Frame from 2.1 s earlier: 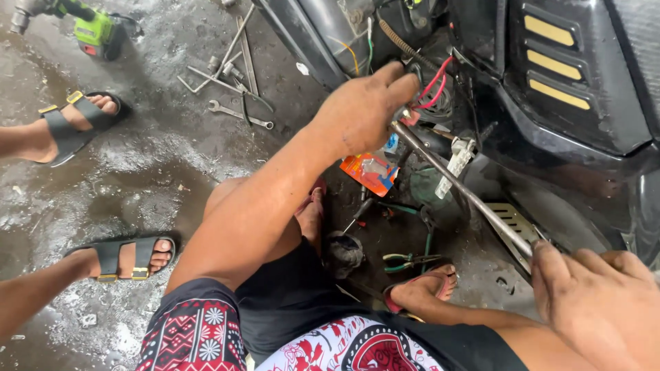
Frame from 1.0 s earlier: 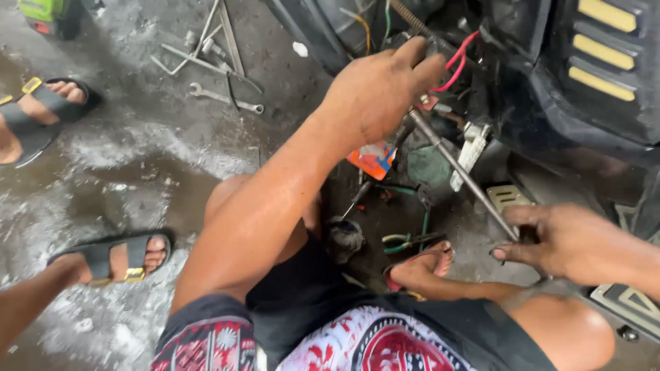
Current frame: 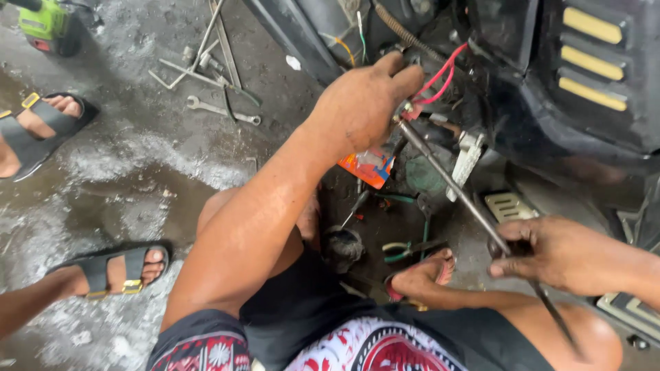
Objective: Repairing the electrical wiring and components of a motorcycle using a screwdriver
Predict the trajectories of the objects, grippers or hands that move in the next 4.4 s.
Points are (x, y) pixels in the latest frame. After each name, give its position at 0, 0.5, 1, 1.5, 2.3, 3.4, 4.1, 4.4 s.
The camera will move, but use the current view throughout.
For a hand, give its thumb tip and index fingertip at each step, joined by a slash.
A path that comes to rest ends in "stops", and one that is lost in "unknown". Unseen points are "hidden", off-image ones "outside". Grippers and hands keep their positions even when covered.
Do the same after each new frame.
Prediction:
T-handle socket wrench: (464, 198) (457, 202) (453, 202) (452, 202) (414, 229) (483, 214) (499, 195) (490, 194)
black starter relay: (403, 107) (406, 112) (403, 111) (402, 110) (396, 104) (411, 135) (424, 133) hidden
left hand: (390, 110)/(409, 84) (390, 113)/(417, 86) (394, 111)/(416, 87) (396, 111)/(415, 88) (412, 125)/(414, 106) (413, 142)/(425, 117) (431, 151)/(436, 118) (432, 144)/(450, 113)
right hand: (502, 269)/(502, 265) (496, 272)/(495, 265) (486, 275)/(483, 274) (489, 270)/(486, 266) (445, 272)/(440, 262) (522, 251)/(499, 238) (566, 249)/(566, 225) (541, 248)/(540, 234)

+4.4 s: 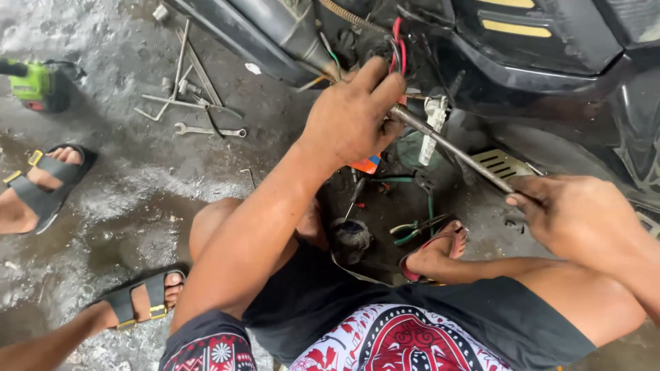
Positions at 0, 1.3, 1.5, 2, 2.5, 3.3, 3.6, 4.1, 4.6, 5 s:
T-handle socket wrench: (469, 160) (454, 158) (450, 165) (453, 179) (447, 175) (440, 176) (441, 172) (438, 173) (434, 176) (383, 208)
black starter relay: hidden (357, 103) (357, 107) (354, 103) (354, 105) (352, 107) (352, 104) (348, 102) (346, 104) (335, 90)
left hand: (392, 122)/(397, 88) (354, 135)/(374, 94) (353, 134)/(374, 94) (354, 132)/(372, 93) (352, 132)/(370, 94) (348, 137)/(366, 97) (352, 137)/(364, 98) (346, 128)/(363, 98) (344, 129)/(354, 99) (340, 117)/(343, 85)
right hand: (527, 203)/(525, 190) (514, 209)/(511, 203) (513, 216)/(504, 216) (506, 222)/(499, 227) (493, 218)/(486, 220) (485, 225)/(480, 213) (476, 217)/(475, 212) (468, 215)/(468, 210) (453, 217)/(464, 205) (389, 224)/(398, 220)

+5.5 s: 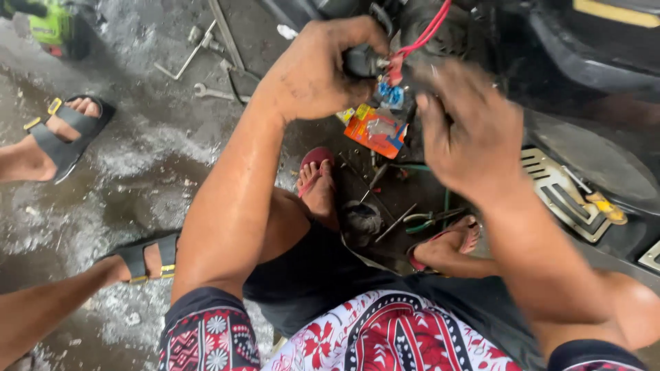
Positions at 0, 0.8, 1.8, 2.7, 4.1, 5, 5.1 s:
black starter relay: (362, 62) (366, 68) (359, 60) (332, 90) (326, 115) hidden hidden
red cable with ring terminal: (427, 29) (439, 13) (432, 20) (442, 18) outside stops
red cable with ring terminal: (429, 37) (429, 37) (451, 12) (462, 5) outside outside outside
left hand: (365, 91)/(381, 58) (357, 89)/(385, 59) (367, 91)/(375, 53) (329, 115)/(332, 89) (440, 25)/outside (450, 37)/(447, 12) (449, 36)/(444, 12)
right hand: (413, 110)/(411, 88) (417, 72)/(404, 59) (410, 84)/(401, 51) (411, 70)/(413, 61) (496, 50)/(497, 26) (463, 49)/(455, 31) (463, 47)/(456, 31)

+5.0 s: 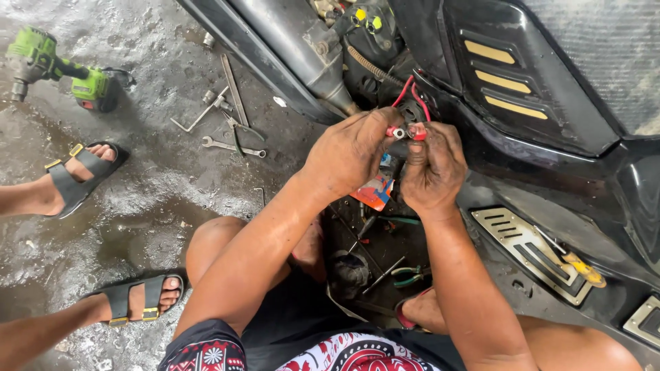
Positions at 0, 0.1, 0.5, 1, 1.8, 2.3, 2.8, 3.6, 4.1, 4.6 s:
red cable with ring terminal: (402, 95) (402, 93) (400, 89) (469, 71) (419, 82) (380, 96) (408, 108) stops
red cable with ring terminal: (423, 105) (422, 105) (420, 102) (480, 91) (460, 98) (390, 114) (413, 128) stops
left hand: (399, 133)/(396, 117) (398, 133)/(394, 117) (395, 130)/(394, 114) (375, 117)/(378, 100) (355, 97)/(353, 72) (339, 69)/(366, 83) (332, 75)/(336, 79) (531, 178)/(564, 157) unknown
right hand: (412, 140)/(409, 125) (412, 139)/(410, 125) (405, 136)/(404, 125) (411, 136)/(410, 137) (380, 140)/(389, 124) (397, 156)/(397, 139) (438, 268)/(430, 235) (425, 284)/(429, 271) (448, 276)/(453, 253) (548, 288)/(556, 278)

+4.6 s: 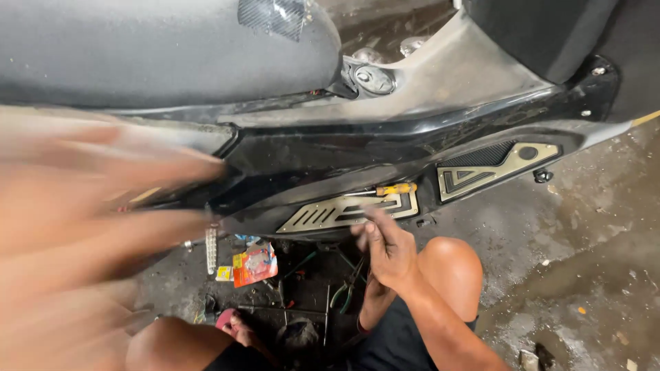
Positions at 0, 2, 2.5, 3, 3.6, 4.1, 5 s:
metal starter relay with wires: hidden (252, 88) (252, 88) (193, 153) (34, 326) (130, 343) hidden
dark grey motorcycle seat: (165, 52) hidden hidden (400, 24) hidden hidden hidden
right hand: (356, 234)/(355, 222) (411, 255)/(414, 231) (408, 267)/(407, 241) (399, 248)/(396, 221) (386, 250)/(383, 228) (343, 268)/(335, 249) (304, 266)/(303, 254)

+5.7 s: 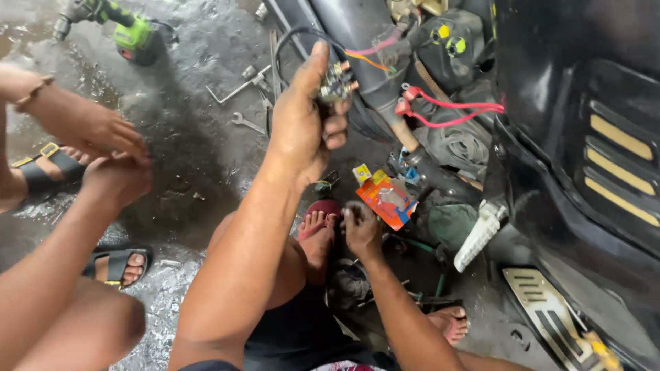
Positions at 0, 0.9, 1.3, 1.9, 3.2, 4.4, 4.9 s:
red cable with ring terminal: (449, 123) (449, 123) (449, 123) (464, 117) (477, 143) (467, 146) (472, 164)
metal starter relay with wires: (334, 82) (355, 114) (363, 114) (361, 123) (418, 169) (413, 160) (423, 162)
left hand: (318, 56)/(346, 84) (345, 89)/(359, 102) (351, 93)/(357, 99) (349, 92)/(364, 101) (420, 150)/(426, 154) (397, 132)/(418, 139) (402, 129)/(423, 142)
right hand: (353, 215)/(354, 210) (406, 136)/(433, 124) (410, 141)/(420, 143) (395, 127)/(424, 127) (442, 181)/(440, 171) (443, 161)/(443, 192) (469, 204)/(476, 178)

